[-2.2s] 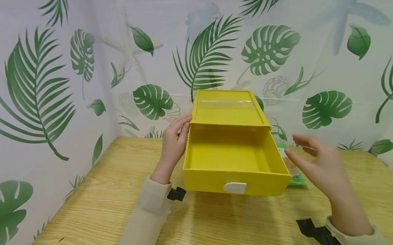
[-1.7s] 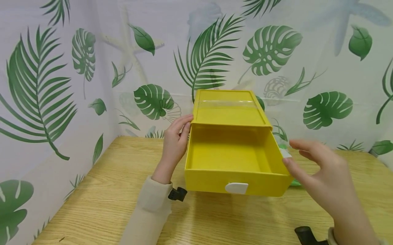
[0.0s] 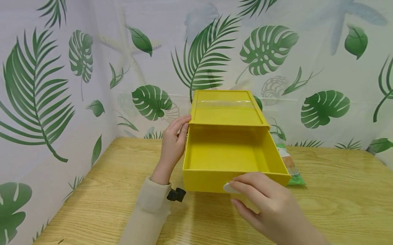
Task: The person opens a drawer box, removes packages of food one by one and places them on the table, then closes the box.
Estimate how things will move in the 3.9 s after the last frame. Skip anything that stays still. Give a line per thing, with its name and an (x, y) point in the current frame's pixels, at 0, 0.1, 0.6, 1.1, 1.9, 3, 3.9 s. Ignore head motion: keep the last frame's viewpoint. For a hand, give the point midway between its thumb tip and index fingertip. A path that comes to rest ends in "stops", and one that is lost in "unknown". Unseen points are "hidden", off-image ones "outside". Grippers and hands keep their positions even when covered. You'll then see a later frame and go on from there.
yellow drawer with white tab handle: (233, 164) (233, 164) (232, 163) (231, 157) (230, 148) (230, 143) (229, 140)
right hand: (233, 188) (233, 188) (232, 186) (230, 175) (230, 155) (228, 150) (230, 145)

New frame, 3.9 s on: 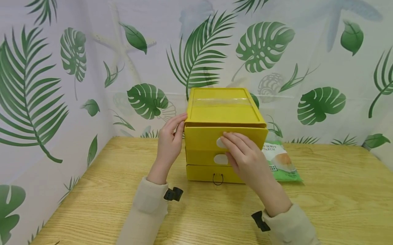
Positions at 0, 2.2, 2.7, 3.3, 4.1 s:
right hand: (227, 144) (226, 144) (223, 151) (222, 156) (221, 158)

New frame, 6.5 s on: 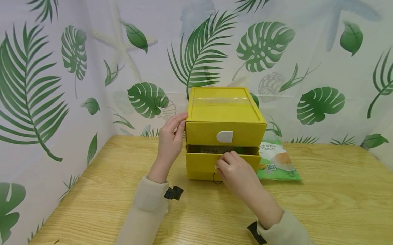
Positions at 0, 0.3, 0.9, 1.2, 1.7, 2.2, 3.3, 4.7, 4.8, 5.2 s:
yellow drawer with white tab handle: (222, 160) (222, 162) (223, 166) (224, 168) (224, 172) (226, 176) (228, 185) (228, 188) stops
right hand: (221, 164) (222, 166) (224, 171) (223, 173) (224, 179) (224, 184) (229, 199) (227, 205) (227, 205) (229, 200)

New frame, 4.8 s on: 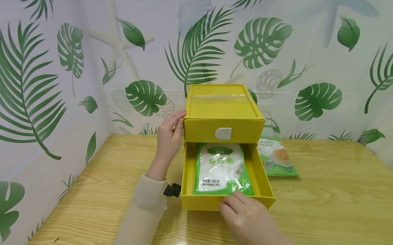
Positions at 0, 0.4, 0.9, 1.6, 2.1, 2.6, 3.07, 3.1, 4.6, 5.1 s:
green and white sugar bag: (222, 169) (222, 169) (222, 169) (222, 169) (222, 169) (220, 169) (215, 169) (214, 169) (213, 169) (213, 164)
right hand: (225, 201) (227, 196) (233, 176) (235, 166) (241, 167) (240, 173) (235, 171) (235, 170) (230, 165) (234, 152)

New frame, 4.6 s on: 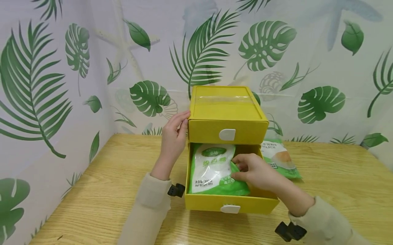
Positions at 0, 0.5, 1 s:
right hand: (233, 166) (238, 153) (240, 149)

